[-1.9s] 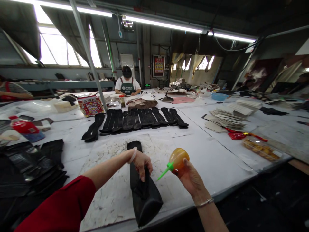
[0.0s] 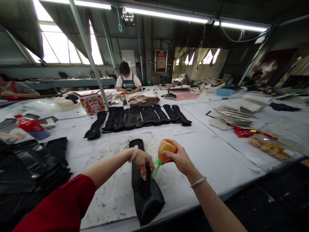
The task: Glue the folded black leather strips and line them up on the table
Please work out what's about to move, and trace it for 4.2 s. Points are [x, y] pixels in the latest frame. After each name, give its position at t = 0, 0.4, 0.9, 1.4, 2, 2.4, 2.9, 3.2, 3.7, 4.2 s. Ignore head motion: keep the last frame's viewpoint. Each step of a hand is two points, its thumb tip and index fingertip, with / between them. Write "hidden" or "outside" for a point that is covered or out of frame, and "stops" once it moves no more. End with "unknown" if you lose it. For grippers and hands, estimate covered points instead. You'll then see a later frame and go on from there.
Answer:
amber glue squeeze bottle with green nozzle: [166, 151] [168, 152] [174, 155] [180, 159] [189, 159] [197, 157] [203, 159] [204, 161] [200, 162] [210, 152]
folded black leather strip: [145, 181] [144, 180] [144, 179] [146, 176] [150, 166] [151, 163] [153, 160] [153, 158] [154, 143] [147, 155]
left hand: [144, 181]/[149, 179] [143, 181]/[147, 177] [142, 179]/[146, 174] [143, 175]/[146, 170] [147, 165]/[148, 160] [151, 161]/[150, 158] [153, 155]/[153, 153] [154, 153]/[154, 151] [158, 138]/[154, 138] [157, 139]/[149, 140]
right hand: [162, 152]/[164, 140] [165, 152]/[166, 142] [173, 154]/[173, 145] [181, 157]/[178, 151] [192, 155]/[187, 154] [200, 154]/[196, 152] [205, 157]/[202, 153] [206, 159]/[203, 155] [205, 159]/[197, 155] [216, 150]/[210, 147]

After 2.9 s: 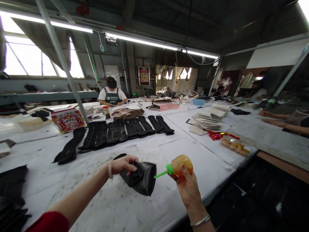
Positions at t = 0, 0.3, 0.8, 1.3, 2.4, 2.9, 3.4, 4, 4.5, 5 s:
amber glue squeeze bottle with green nozzle: [181, 166] [182, 167] [178, 169] [185, 159] [185, 157] [183, 159] [179, 162] [185, 171] [190, 183] [185, 166]
folded black leather strip: [136, 175] [136, 173] [136, 157] [128, 171] [133, 173] [134, 178] [133, 179] [128, 182] [125, 191] [125, 178]
left hand: [136, 170]/[136, 168] [136, 168]/[137, 165] [139, 151]/[136, 151] [137, 153]/[130, 155] [141, 154]/[136, 157] [141, 153]/[138, 156] [141, 154]/[138, 156] [139, 153]/[134, 154] [128, 182]/[124, 171] [128, 169]/[128, 168]
right hand: [182, 163]/[180, 161] [182, 165]/[181, 162] [182, 166]/[177, 163] [190, 156]/[186, 153] [185, 154]/[188, 152] [181, 157]/[188, 151] [176, 160]/[184, 153] [188, 166]/[183, 166] [193, 177]/[183, 178] [181, 165]/[180, 163]

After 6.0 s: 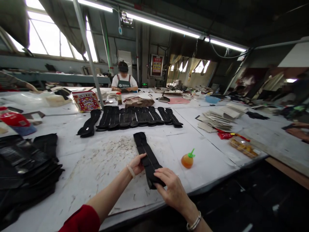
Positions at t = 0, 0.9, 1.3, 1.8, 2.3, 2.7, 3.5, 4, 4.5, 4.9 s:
amber glue squeeze bottle with green nozzle: [187, 160] [187, 160] [187, 160] [187, 160] [187, 160] [187, 160] [187, 160] [187, 159] [202, 156] [181, 153]
folded black leather strip: [148, 159] [151, 158] [153, 157] [148, 160] [148, 161] [148, 164] [147, 153] [147, 159] [148, 168] [148, 171]
left hand: [147, 154]/[150, 156] [158, 171]/[157, 164] [161, 170]/[160, 164] [157, 177]/[156, 169] [153, 178]/[153, 172] [152, 178]/[145, 179] [151, 181]/[154, 175] [151, 181]/[153, 176] [149, 172]/[151, 166] [148, 173]/[151, 168]
right hand: [157, 182]/[152, 175] [169, 171]/[169, 173] [167, 173]/[175, 170] [161, 181]/[154, 177] [154, 174]/[156, 166] [150, 181]/[156, 178] [193, 169]/[204, 161] [182, 163]/[186, 156] [210, 153]/[201, 150] [182, 154]/[182, 144]

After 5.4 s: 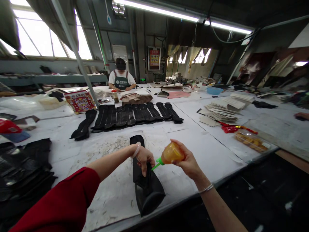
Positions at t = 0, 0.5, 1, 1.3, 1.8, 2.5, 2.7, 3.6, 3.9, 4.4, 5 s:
amber glue squeeze bottle with green nozzle: [172, 153] [169, 150] [169, 150] [172, 152] [179, 157] [186, 159] [190, 157] [199, 159] [198, 160] [206, 151] [207, 148]
folded black leather strip: [145, 176] [144, 176] [144, 176] [143, 175] [143, 174] [145, 166] [146, 163] [150, 156] [151, 151] [132, 150] [145, 152]
left hand: [143, 179]/[147, 170] [143, 179]/[147, 173] [142, 179]/[147, 174] [141, 178]/[146, 172] [140, 175]/[145, 170] [142, 165]/[145, 160] [143, 161]/[146, 158] [149, 151]/[150, 149] [151, 148]/[150, 146] [154, 131]/[146, 130] [155, 135]/[150, 135]
right hand: [170, 161]/[171, 140] [169, 156]/[166, 138] [171, 155]/[167, 139] [175, 156]/[170, 140] [183, 159]/[175, 144] [192, 158]/[185, 149] [195, 157]/[189, 148] [203, 161]/[201, 148] [203, 162]/[199, 149] [214, 151]/[207, 145] [211, 147]/[208, 143]

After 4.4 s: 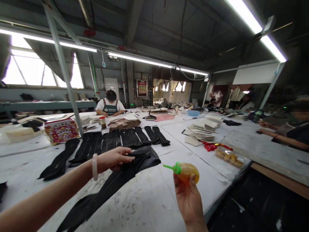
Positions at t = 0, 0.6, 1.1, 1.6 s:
amber glue squeeze bottle with green nozzle: [186, 173] [187, 170] [186, 172] [180, 174]
folded black leather strip: [115, 183] [129, 183] [130, 188] [128, 193]
left hand: [137, 159]/[131, 158] [139, 162]/[135, 163] [144, 162]/[138, 163] [147, 159]/[140, 162]
right hand: [192, 172]/[187, 167] [190, 169]/[188, 165] [187, 172]/[193, 164] [181, 173]/[185, 165]

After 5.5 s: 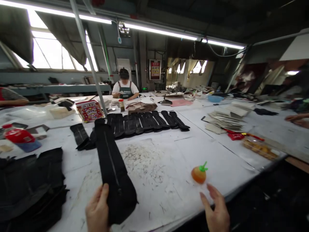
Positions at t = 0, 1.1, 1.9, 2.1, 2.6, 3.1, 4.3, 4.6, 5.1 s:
folded black leather strip: [113, 169] [150, 178] [153, 178] [152, 178] [149, 177] [150, 180] [147, 181] stops
left hand: [109, 187]/[113, 180] [159, 191]/[157, 185] [164, 191]/[146, 178] [166, 194]/[152, 178] [163, 197]/[157, 183] [161, 200]/[157, 187] [159, 206]/[157, 192] [158, 206]/[157, 193] [152, 215]/[158, 201]
right hand: [204, 193]/[210, 185] [168, 192]/[168, 198] [176, 204]/[181, 199] [173, 197]/[178, 189] [172, 209]/[161, 196] [168, 205]/[162, 213] [162, 196]/[163, 201] [161, 196]/[161, 202] [160, 197]/[158, 202]

